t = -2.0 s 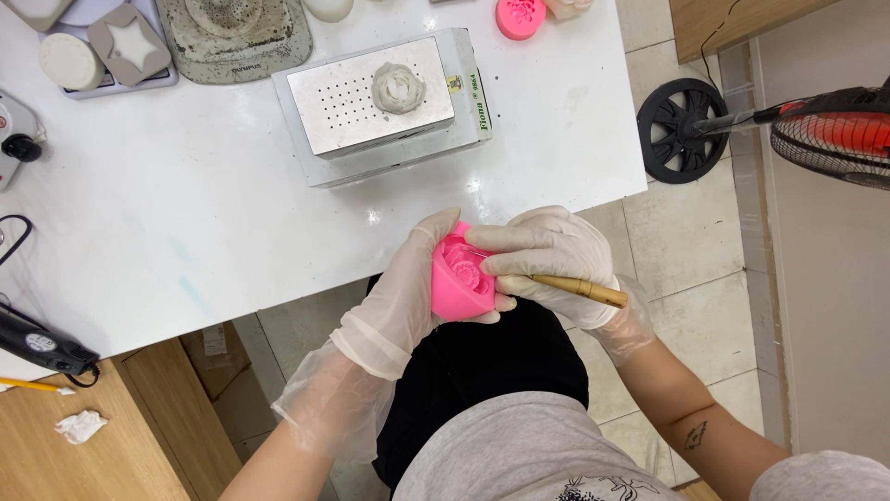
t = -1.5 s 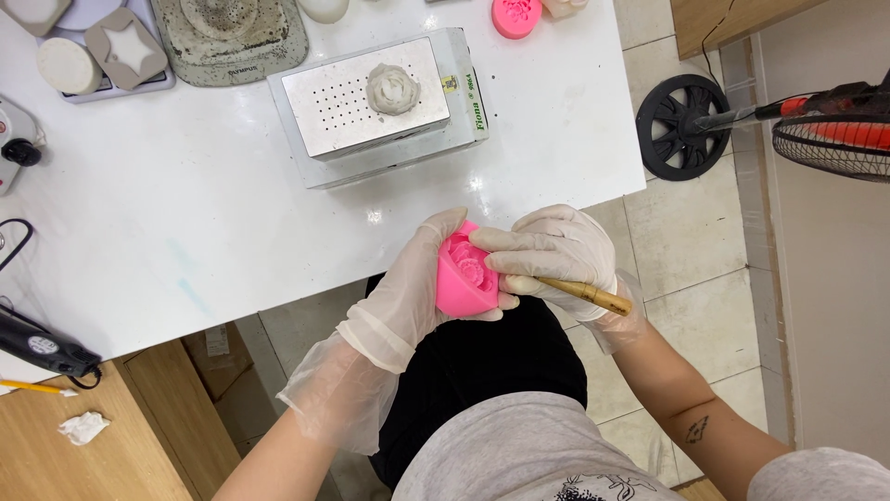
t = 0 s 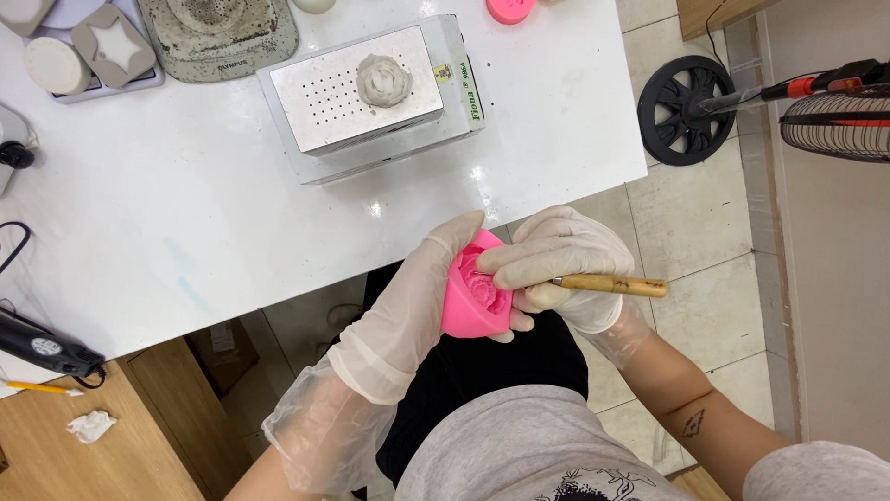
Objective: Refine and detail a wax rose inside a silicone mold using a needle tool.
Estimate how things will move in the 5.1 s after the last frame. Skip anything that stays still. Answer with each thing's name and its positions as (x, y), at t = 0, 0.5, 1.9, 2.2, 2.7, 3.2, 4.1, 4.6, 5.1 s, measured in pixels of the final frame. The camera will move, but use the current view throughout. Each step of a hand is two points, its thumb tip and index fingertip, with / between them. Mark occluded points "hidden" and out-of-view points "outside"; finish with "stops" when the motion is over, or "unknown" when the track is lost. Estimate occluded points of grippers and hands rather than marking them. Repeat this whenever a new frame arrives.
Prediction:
pink silicone rose mold: (476, 287) (470, 292) (436, 284) (429, 286) (408, 283) (405, 287) (398, 296) (379, 299) (398, 322)
wooden-handled needle tool: (587, 283) (587, 319) (453, 81) (464, 74) (470, 78) (477, 75) (479, 98) (485, 185) (497, 283)
left hand: (469, 212)/(511, 258) (467, 218)/(503, 261) (415, 229)/(458, 261) (404, 235)/(450, 263) (377, 234)/(436, 264) (375, 237)/(433, 267) (369, 248)/(425, 273) (342, 252)/(411, 274) (343, 272)/(410, 277)
right hand: (518, 305)/(505, 283) (503, 300)/(483, 282) (412, 75)/(410, 82) (425, 72)/(420, 72) (431, 73)/(425, 67) (436, 71)/(429, 68) (444, 97)/(438, 90) (446, 180)/(438, 177) (442, 280)/(448, 246)

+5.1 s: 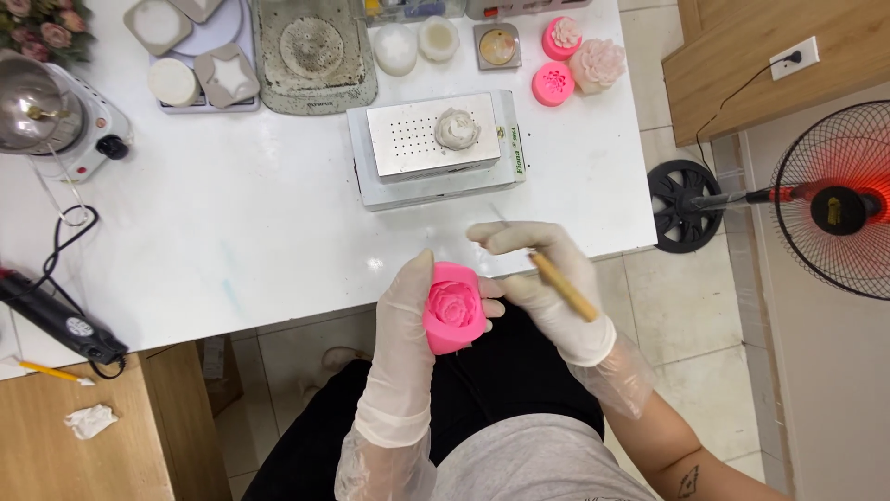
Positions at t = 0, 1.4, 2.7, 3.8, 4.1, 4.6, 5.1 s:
pink silicone rose mold: (453, 306) (555, 177) (469, 241) (509, 331) (492, 278) (471, 242) (439, 213)
wooden-handled needle tool: (548, 270) (650, 191) (583, 253) (642, 299) (612, 269) (550, 234) (544, 206)
left hand: (416, 254)/(464, 272) (606, 426)/(519, 406) (429, 204)/(433, 180) (397, 295)/(477, 263) (430, 243)/(475, 244) (494, 229)/(447, 173) (415, 168)/(430, 187)
right hand: (504, 262)/(506, 242) (602, 161)/(602, 154) (498, 276)/(509, 178) (560, 250)/(528, 267) (548, 215)/(522, 232) (505, 189)/(507, 192) (509, 167)/(496, 150)

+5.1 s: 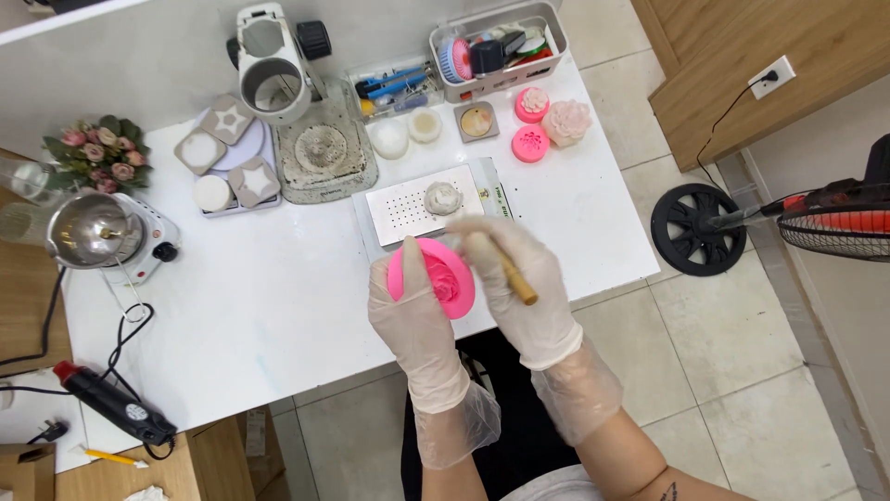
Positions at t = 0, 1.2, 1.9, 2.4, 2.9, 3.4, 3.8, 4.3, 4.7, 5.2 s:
pink silicone rose mold: (431, 278) (440, 217) (434, 211) (432, 213) stops
wooden-handled needle tool: (508, 266) (500, 220) (488, 223) (485, 223) (486, 224) (490, 226) (489, 229) (478, 234) stops
left hand: (406, 246)/(422, 258) (418, 192)/(431, 207) (423, 177)/(424, 194) (422, 176)/(419, 190) (425, 178)/(411, 194) stops
right hand: (470, 241)/(465, 225) (501, 189)/(476, 221) (487, 195)/(461, 215) (483, 196)/(460, 217) (484, 198)/(461, 218) (487, 200)/(465, 219) (485, 202)/(464, 223) (476, 206)/(454, 227) (474, 206)/(453, 230) (471, 200)/(450, 226)

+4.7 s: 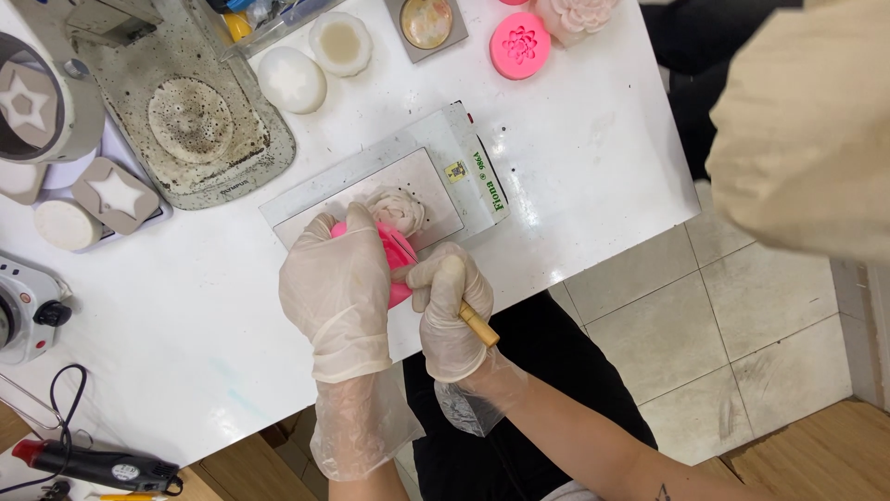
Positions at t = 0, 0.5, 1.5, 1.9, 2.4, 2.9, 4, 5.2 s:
pink silicone rose mold: (378, 263) (379, 265) (375, 262) (376, 265) (369, 272) (366, 276) (302, 332) outside
wooden-handled needle tool: (459, 306) (455, 306) (464, 287) (468, 289) (494, 284) (476, 298) (486, 281) outside
left hand: (355, 205)/(335, 216) (357, 208)/(337, 218) (356, 207)/(353, 222) (358, 218)/(357, 247) (389, 275)/(347, 246) (390, 267)/(341, 229) (290, 329)/(251, 316) outside
right hand: (448, 258)/(419, 285) (441, 260)/(412, 283) (454, 242)/(421, 271) (460, 242)/(428, 273) (484, 237)/(452, 270) (462, 257)/(436, 289) (471, 246)/(449, 267) outside

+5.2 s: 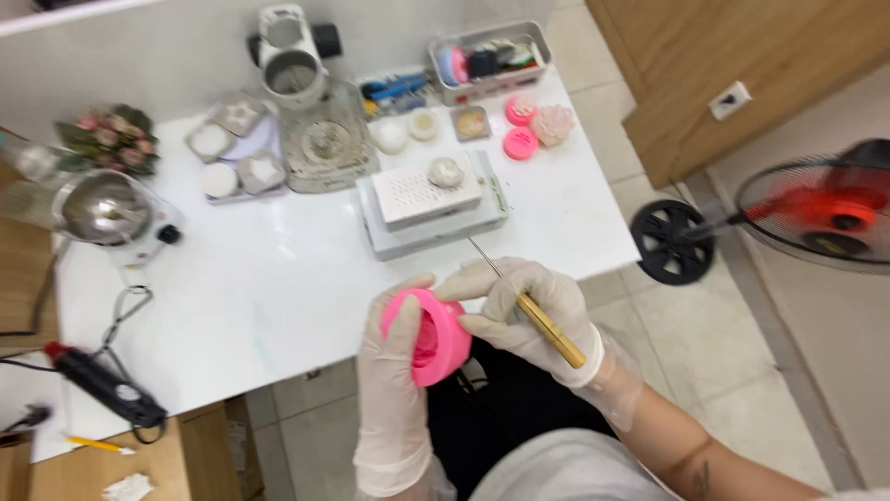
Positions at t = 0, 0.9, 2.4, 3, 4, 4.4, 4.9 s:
pink silicone rose mold: (427, 335) (421, 383) (416, 340) (409, 343) (419, 360) stops
wooden-handled needle tool: (533, 309) (548, 208) (481, 156) (494, 151) (494, 154) (492, 151) (487, 161)
left hand: (407, 302)/(424, 281) (411, 347)/(419, 331) (409, 318)/(414, 316) (402, 322)/(407, 319) (412, 339)/(416, 334) stops
right hand: (467, 320)/(495, 308) (492, 207)/(519, 204) (460, 162)/(465, 155) (477, 150)/(478, 147) (479, 155)/(480, 149) (474, 154)/(475, 146) (475, 164)/(477, 150)

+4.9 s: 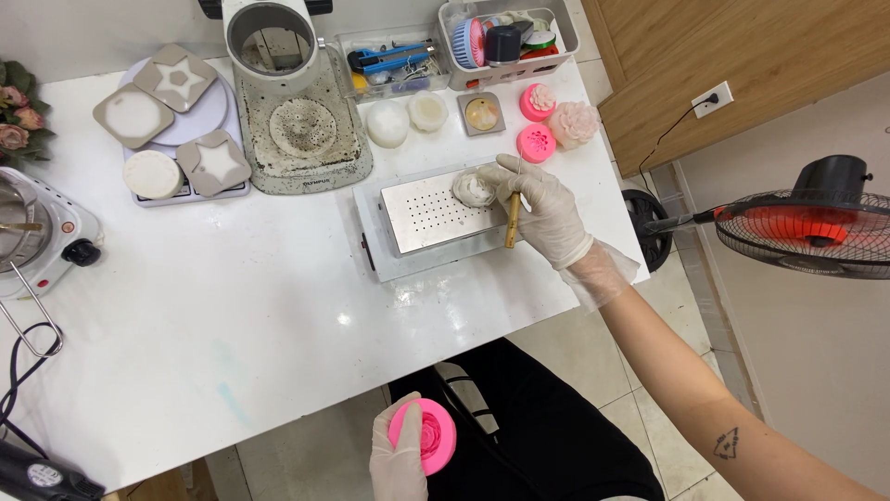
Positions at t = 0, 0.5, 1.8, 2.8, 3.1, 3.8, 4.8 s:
pink silicone rose mold: (423, 436) (420, 440) (444, 475) (478, 465) (481, 467) (481, 468) (466, 465)
wooden-handled needle tool: (515, 206) (510, 217) (522, 239) (475, 267) (482, 270) (505, 205) (513, 188)
left hand: (412, 409)/(413, 399) (410, 413)/(412, 403) (436, 447)/(435, 434) (472, 436)/(469, 426) (473, 437)/(470, 427) (474, 441)/(471, 429) (459, 439)/(456, 425)
right hand: (497, 207)/(505, 194) (502, 215)/(486, 188) (507, 240)/(514, 221) (450, 258)/(457, 243) (457, 256)/(474, 256) (478, 202)/(497, 199) (483, 193)/(503, 191)

